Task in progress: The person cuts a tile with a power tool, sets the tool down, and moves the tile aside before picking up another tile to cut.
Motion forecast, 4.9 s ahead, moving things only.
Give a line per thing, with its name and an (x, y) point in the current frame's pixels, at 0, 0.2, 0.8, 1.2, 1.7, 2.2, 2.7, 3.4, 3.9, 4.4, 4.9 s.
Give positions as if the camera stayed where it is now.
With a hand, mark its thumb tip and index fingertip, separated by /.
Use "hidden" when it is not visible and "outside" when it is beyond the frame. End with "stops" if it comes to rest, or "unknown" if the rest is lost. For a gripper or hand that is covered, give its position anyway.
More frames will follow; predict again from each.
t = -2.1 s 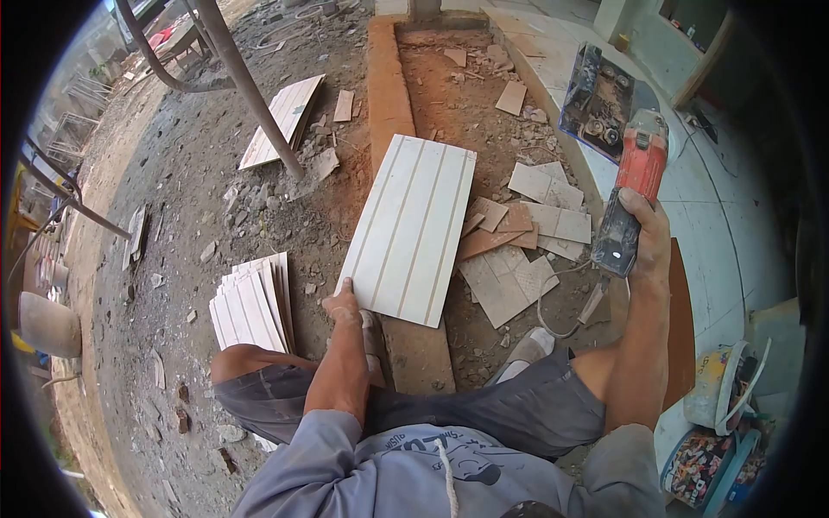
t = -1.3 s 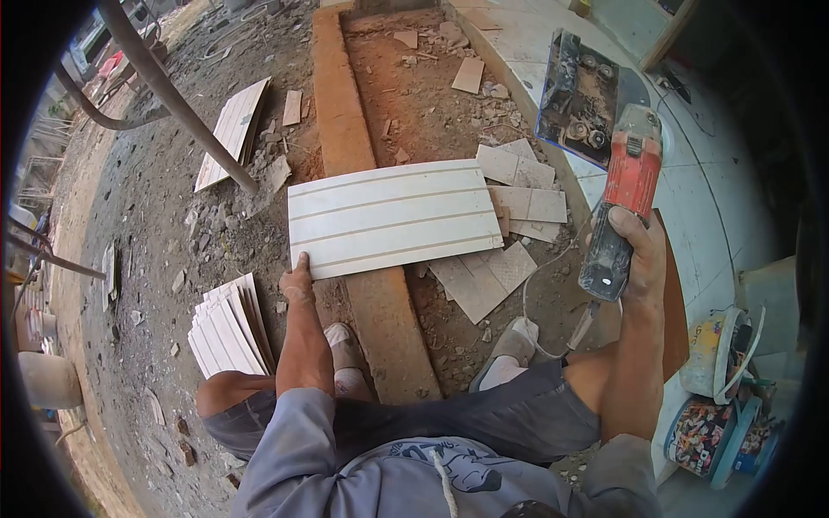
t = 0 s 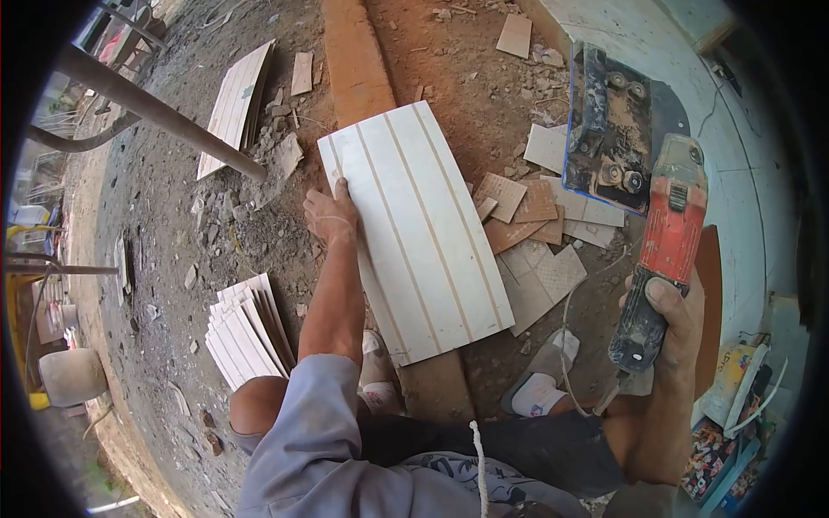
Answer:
white striped tile: (414, 231) (414, 235) (420, 233) (416, 230) (417, 222) (417, 224) (416, 226) (415, 231) (389, 226) (377, 231) (382, 230)
red angle grinder with guide base: (661, 207) (647, 215) (566, 201) (456, 104) (439, 88) (439, 88) (443, 93) (446, 97) (458, 94) (466, 99) (467, 101)
left hand: (340, 182)/(312, 193) (368, 225)/(332, 231) (373, 221)/(342, 220) (375, 215)/(343, 214) (376, 215)/(343, 216) unknown
right hand: (658, 281)/(651, 252) (641, 287)/(639, 254) (550, 259)/(562, 231) (450, 136)/(460, 129) (435, 111)/(444, 109) (439, 112)/(445, 111) (438, 115)/(444, 114) (437, 123)/(461, 118) (451, 122)/(463, 123) (459, 129)/(471, 130) (459, 132)/(472, 132)

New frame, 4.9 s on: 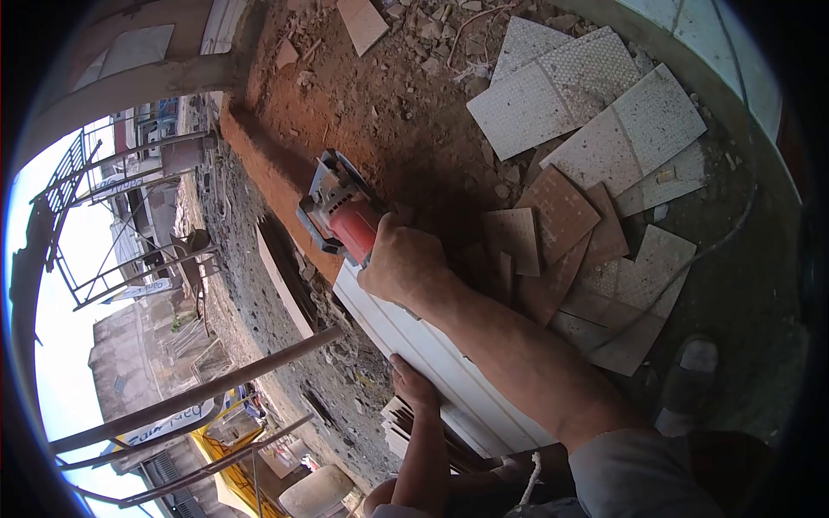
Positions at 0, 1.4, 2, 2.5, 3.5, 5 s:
red angle grinder with guide base: (350, 221) (342, 227) (345, 229) (347, 230) (350, 234) (353, 243)
right hand: (374, 269)/(397, 233) (366, 272)/(387, 237) (369, 274)/(390, 240) (373, 276)/(393, 243) (376, 281)/(395, 249) (383, 292)/(402, 250)

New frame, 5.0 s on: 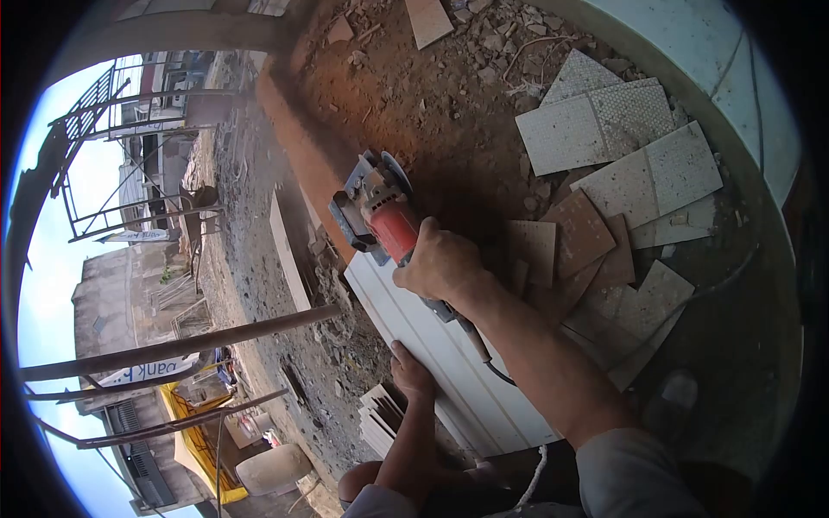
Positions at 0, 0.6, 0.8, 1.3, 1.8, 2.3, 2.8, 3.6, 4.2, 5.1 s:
red angle grinder with guide base: (389, 221) (394, 224) (395, 225) (397, 227) (399, 229) (402, 230) (404, 233) (406, 238) (409, 240) (411, 244)
right hand: (409, 273)/(432, 239) (412, 276)/(435, 246) (413, 278)/(436, 248) (415, 280)/(438, 250) (417, 282)/(441, 253) (419, 285)/(441, 255) (421, 288)/(444, 258) (424, 294)/(447, 263) (426, 297)/(449, 265) (429, 301)/(451, 268)

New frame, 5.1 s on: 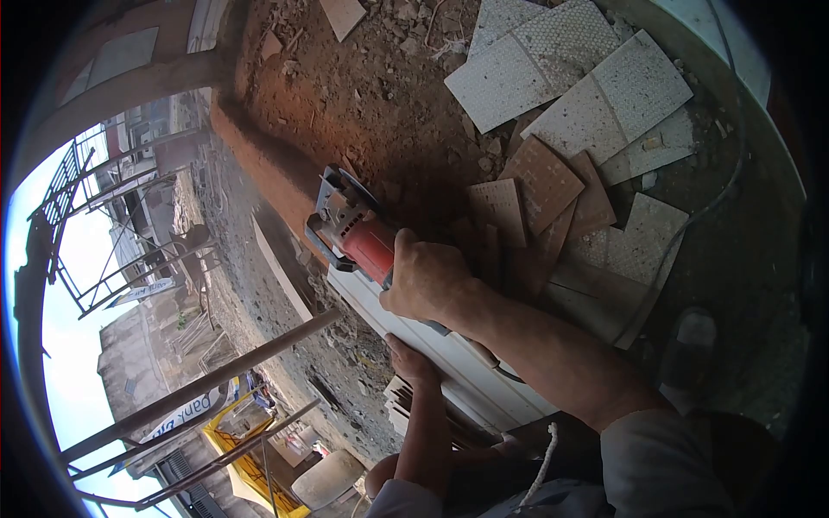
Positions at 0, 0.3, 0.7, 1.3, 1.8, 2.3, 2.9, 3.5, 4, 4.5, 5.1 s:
white striped tile: (433, 344) (432, 345) (431, 346) (430, 339) (431, 330) (437, 327) (436, 337) (436, 341) stops
red angle grinder with guide base: (364, 240) (366, 241) (367, 241) (359, 245) (350, 255) (358, 251) (368, 253) (374, 252) (380, 257) (385, 261) (390, 263)
left hand: (385, 337)/(403, 332) (386, 337)/(403, 332) (385, 337)/(402, 331) (389, 333)/(404, 337) (390, 336)/(404, 349) (389, 335)/(402, 344) (391, 332)/(404, 337) (389, 332)/(405, 334) stops
right hand: (394, 292)/(411, 252) (398, 294)/(413, 254) (398, 295)/(415, 257) (393, 287)/(405, 252) (394, 288)/(400, 235) (399, 294)/(403, 239) (407, 319)/(429, 265) (415, 316)/(432, 270) (421, 320)/(437, 275) (427, 324)/(442, 279) (431, 330)/(448, 284)

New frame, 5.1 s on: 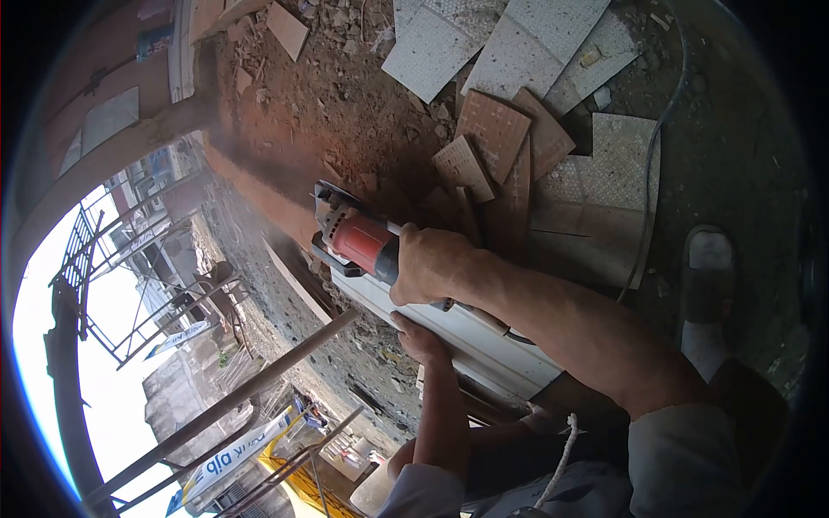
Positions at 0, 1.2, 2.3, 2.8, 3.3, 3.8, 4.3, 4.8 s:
white striped tile: (443, 321) (444, 312) (436, 305) (440, 312) (440, 313) (442, 317) (443, 322) (443, 324)
red angle grinder with guide base: (359, 238) (348, 237) (324, 228) (339, 231) (345, 233) (359, 239) (367, 244) (371, 246)
right hand: (407, 294)/(421, 249) (396, 286)/(413, 240) (367, 273)/(383, 229) (386, 282)/(403, 238) (395, 286)/(412, 241) (408, 294)/(424, 248) (416, 300)/(433, 253) (422, 303)/(439, 259)

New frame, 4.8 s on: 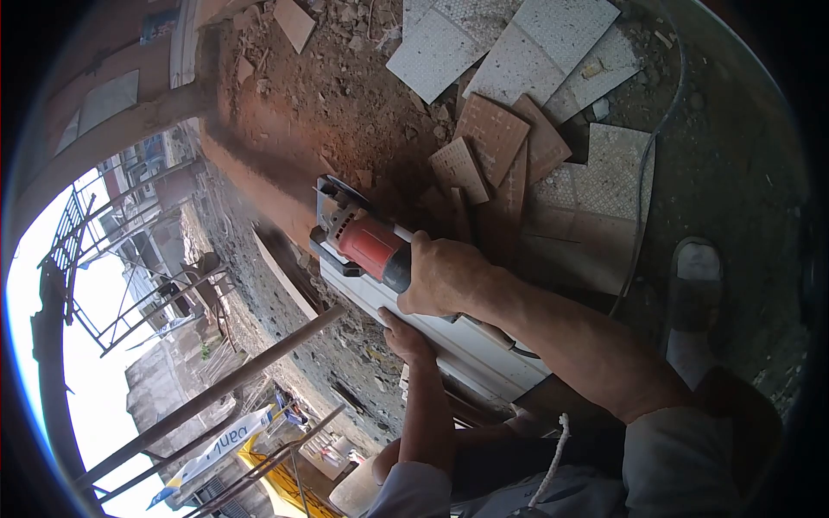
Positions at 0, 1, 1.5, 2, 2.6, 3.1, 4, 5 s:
red angle grinder with guide base: (365, 241) (371, 245) (374, 247) (376, 249) stops
left hand: (379, 310)/(398, 312) (378, 309)/(398, 311) (382, 316)/(390, 326) (409, 331)/(416, 336) stops
right hand: (413, 299)/(431, 257) (419, 306)/(438, 263) (421, 308)/(442, 263) (425, 311)/(445, 266) (432, 316)/(451, 270) (435, 317)/(452, 271) (433, 316)/(451, 274) (429, 313)/(445, 270)

